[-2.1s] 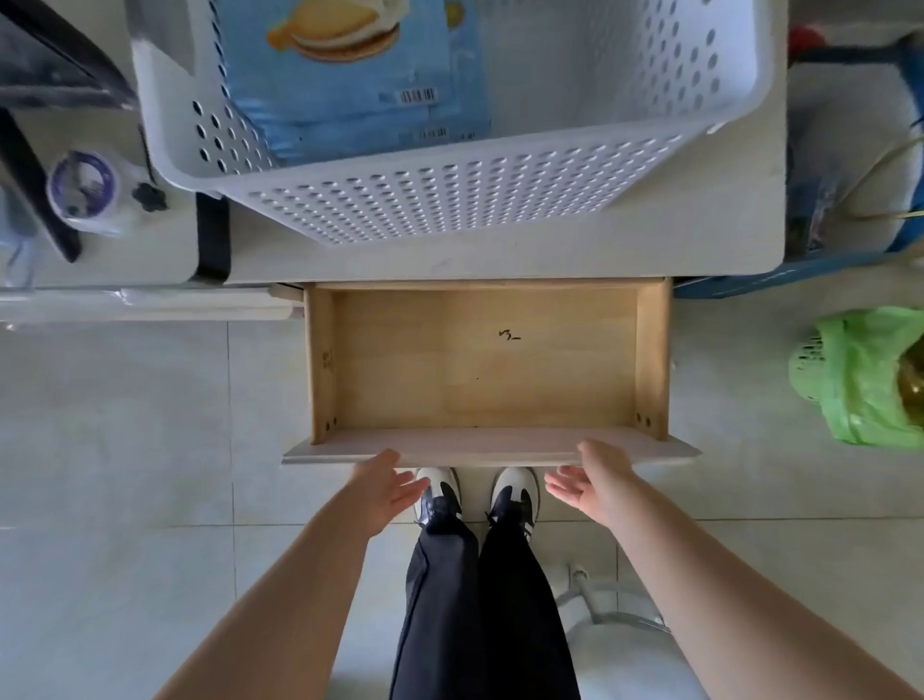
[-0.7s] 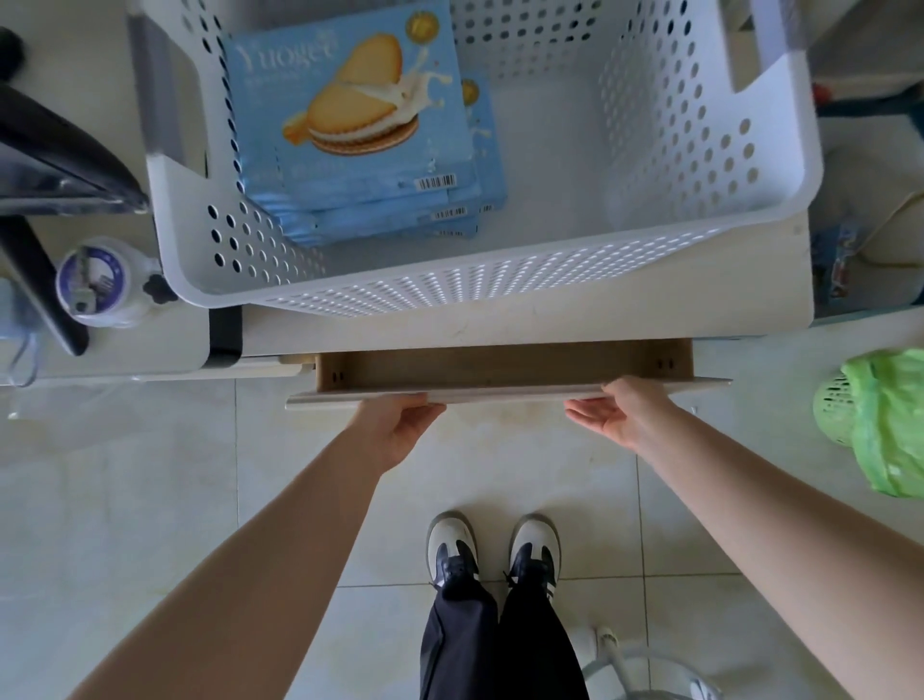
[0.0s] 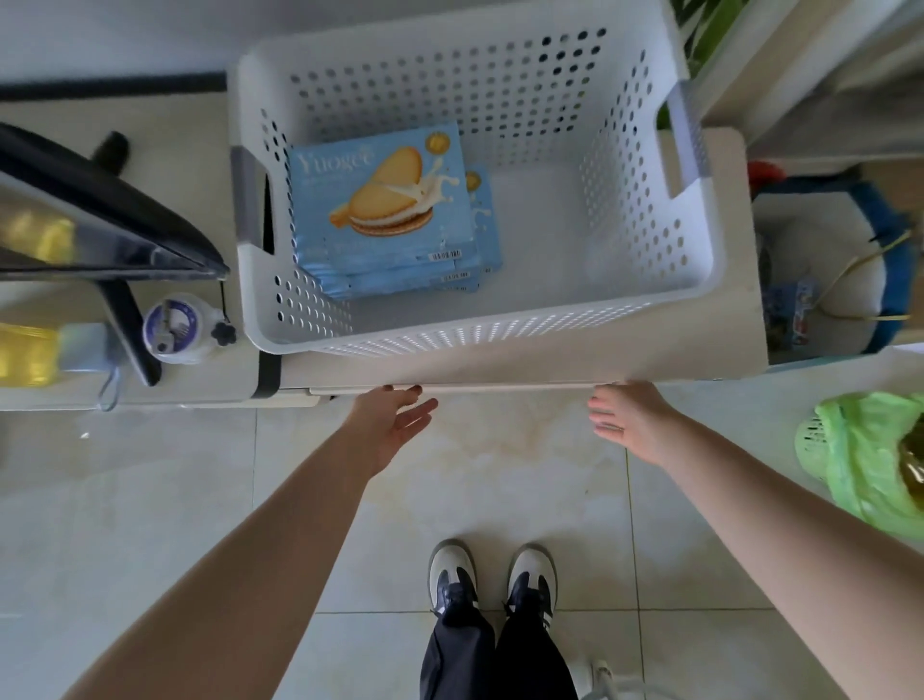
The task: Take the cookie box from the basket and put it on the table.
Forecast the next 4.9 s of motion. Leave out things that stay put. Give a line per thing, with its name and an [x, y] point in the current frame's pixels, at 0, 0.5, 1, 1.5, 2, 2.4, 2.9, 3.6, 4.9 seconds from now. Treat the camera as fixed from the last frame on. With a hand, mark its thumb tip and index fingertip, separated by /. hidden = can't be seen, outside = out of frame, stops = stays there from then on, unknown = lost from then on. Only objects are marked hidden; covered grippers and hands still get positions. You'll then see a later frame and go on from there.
blue cookie box: [381, 193] [381, 193] [381, 193] [381, 193] [405, 211] [411, 209] [438, 192] [510, 41] hidden
blue cookie box: [397, 268] [397, 268] [397, 268] [397, 268] [397, 268] [397, 268] [377, 275] [380, 250] [77, 454]
left hand: [415, 403]/[413, 379] [377, 442]/[394, 407] [299, 268]/[316, 247] [353, 244]/[357, 263] [379, 239]/[377, 243] [358, 257]/[381, 281] [367, 228]/[375, 268] [368, 191]/[344, 211] unknown
right hand: [597, 394]/[584, 394] [617, 432]/[623, 412] [520, 251]/[522, 217] [420, 158]/[443, 124] [426, 203]/[462, 167] [440, 199]/[471, 178] [452, 156]/[503, 199] [507, 53]/[557, 86] unknown

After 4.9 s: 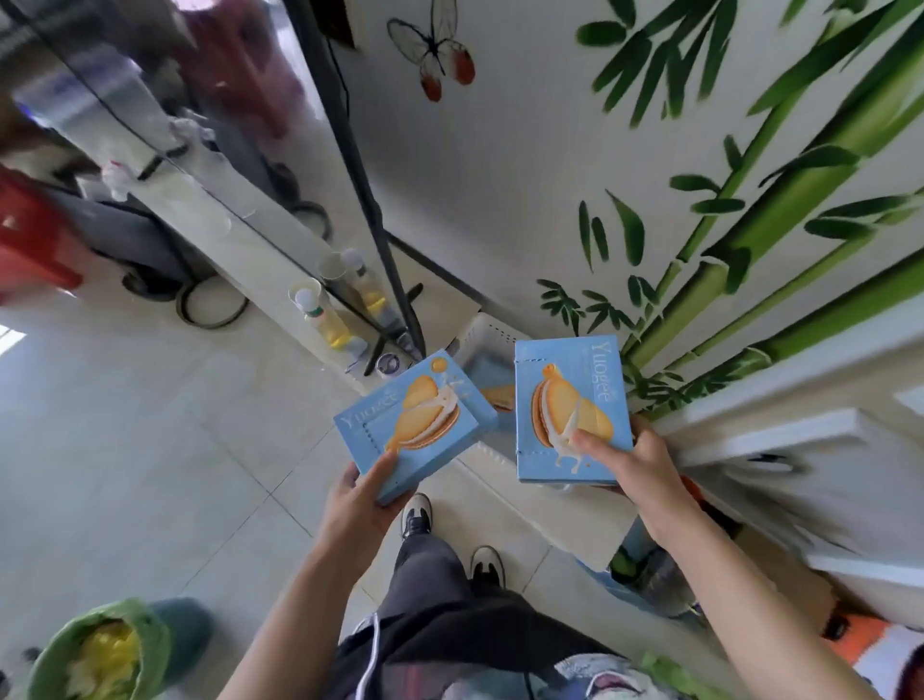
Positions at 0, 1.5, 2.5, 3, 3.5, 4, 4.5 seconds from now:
blue cookie box: [572, 408] outside outside outside outside outside outside
blue cookie box: [416, 424] outside outside hidden outside outside outside
left hand: [395, 453]/[399, 449] outside outside outside outside outside outside
right hand: [572, 440]/[585, 422] outside outside outside outside outside outside

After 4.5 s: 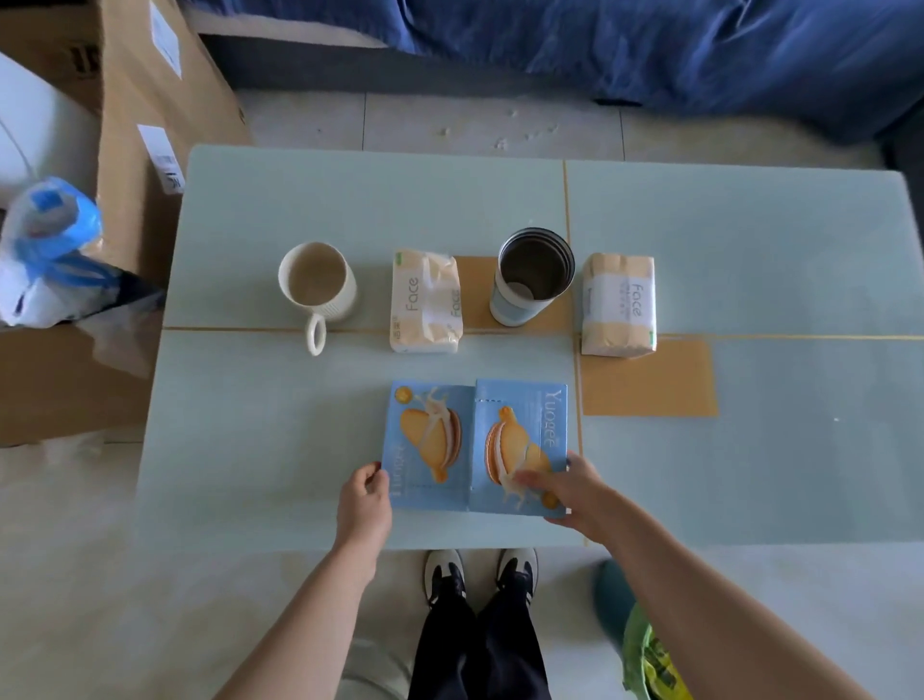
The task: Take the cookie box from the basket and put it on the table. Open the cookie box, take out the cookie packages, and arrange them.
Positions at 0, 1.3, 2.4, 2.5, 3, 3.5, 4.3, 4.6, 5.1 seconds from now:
blue cookie box: [520, 446] [540, 415] [614, 545] [614, 545] hidden hidden hidden hidden hidden
blue cookie box: [429, 445] [449, 414] [503, 560] [503, 560] hidden hidden hidden hidden hidden
left hand: [383, 469]/[381, 464] [477, 460]/[456, 405] outside outside unknown
right hand: [510, 477]/[534, 465] [579, 469]/[578, 450] outside outside unknown

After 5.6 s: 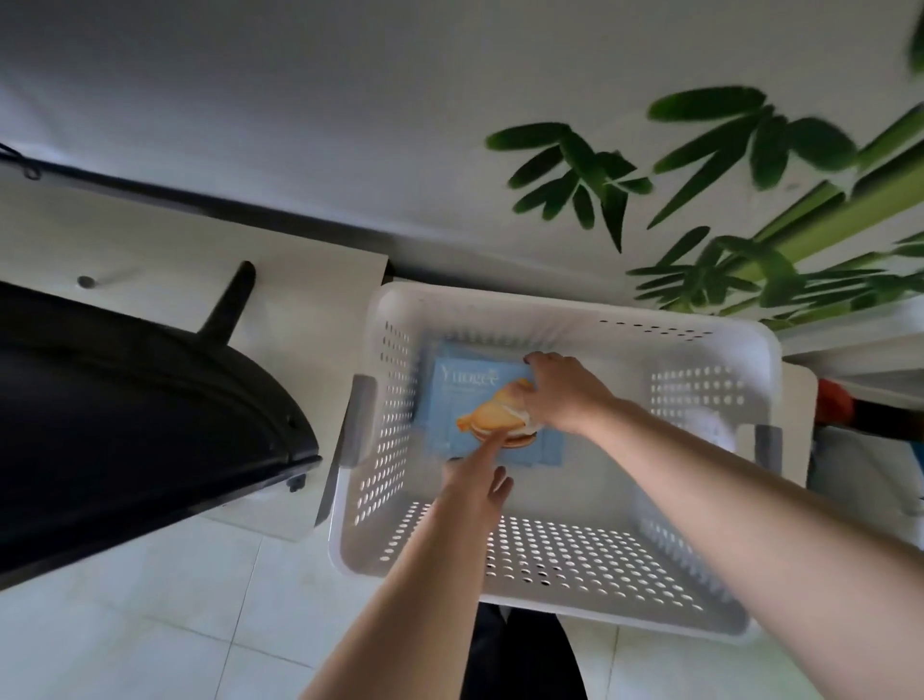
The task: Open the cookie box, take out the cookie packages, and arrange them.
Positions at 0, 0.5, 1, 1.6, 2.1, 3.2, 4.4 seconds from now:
blue cookie box: [494, 411] [490, 413] [505, 427] [492, 464] [434, 522] hidden hidden
blue cookie box: [427, 382] [427, 382] [480, 395] [581, 418] [755, 539] hidden hidden
left hand: [513, 431]/[494, 444] [508, 427]/[489, 418] [503, 440]/[498, 436] [479, 471]/[497, 463] [358, 533]/[400, 433] unknown
right hand: [508, 381]/[528, 358] [500, 375]/[532, 389] [536, 374]/[547, 415] [566, 425]/[584, 440] [732, 599]/[755, 519] unknown

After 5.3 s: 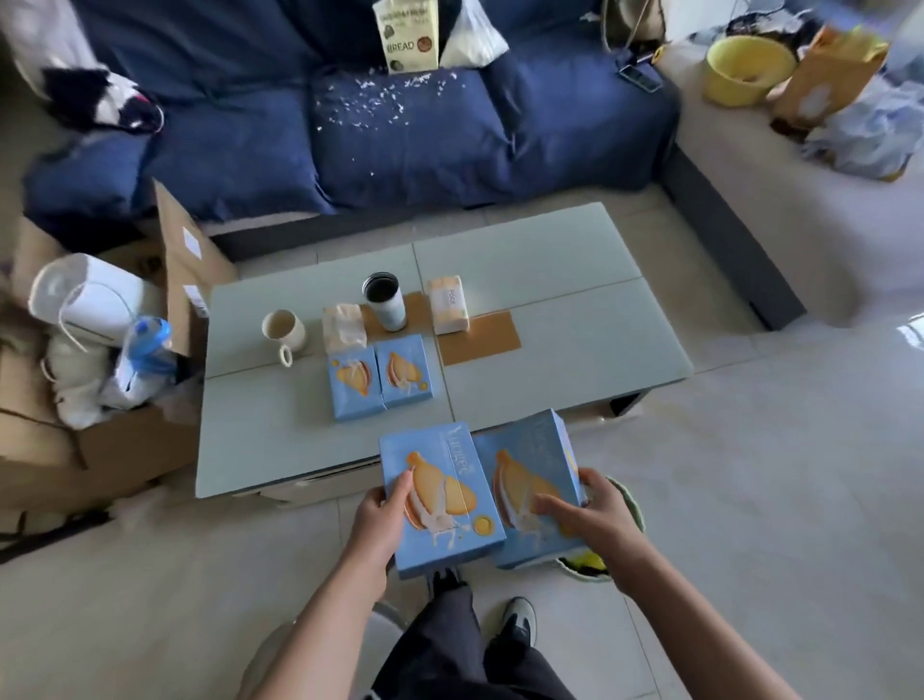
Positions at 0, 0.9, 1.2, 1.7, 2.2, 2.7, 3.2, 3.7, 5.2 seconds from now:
blue cookie box: [440, 495] [350, 392] [349, 383] [349, 384] [350, 383] [355, 374] [353, 381] stops
blue cookie box: [528, 488] [399, 369] [393, 360] [393, 362] [399, 366] [399, 370] [404, 366] [407, 361] [571, 495]
left hand: [410, 468]/[414, 488] [333, 366]/[329, 382] [335, 361]/[333, 377] [337, 374]/[337, 377] [338, 377]/[334, 380] [349, 373]/[320, 351] [389, 361]/[370, 332] [395, 369]/[381, 347] [561, 491]/[563, 463]
right hand: [534, 505]/[554, 485] [396, 374]/[419, 369] [389, 364]/[412, 355] [396, 371]/[408, 365] [404, 367]/[418, 371] [415, 377]/[425, 387] [418, 374]/[427, 376] [429, 364]/[438, 375] [577, 503]/[602, 513]

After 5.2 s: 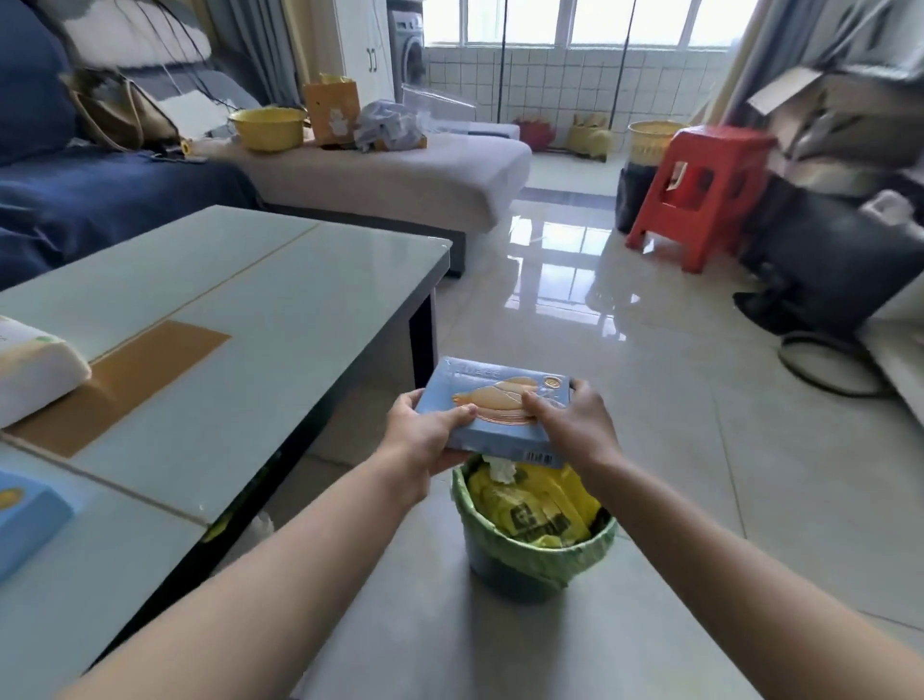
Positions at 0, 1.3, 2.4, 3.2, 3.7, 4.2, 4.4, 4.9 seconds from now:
blue cookie box: [494, 408] [376, 436] [242, 473] [133, 488] [98, 466] [40, 453] outside outside
bunch of dark cookie packets: hidden [391, 429] [250, 461] [180, 463] [124, 434] [107, 352] [126, 317] [173, 407]
left hand: [479, 410]/[439, 394] [340, 427]/[289, 378] [167, 449]/[134, 472] [103, 428]/[29, 466] [32, 409]/outside outside outside outside
right hand: [512, 390]/[543, 390] [421, 402]/[428, 358] [250, 365]/[246, 335] [219, 456]/[182, 425] [199, 421]/[144, 421] [177, 341]/[114, 348] [180, 314]/[133, 317] [203, 416]/[152, 403]

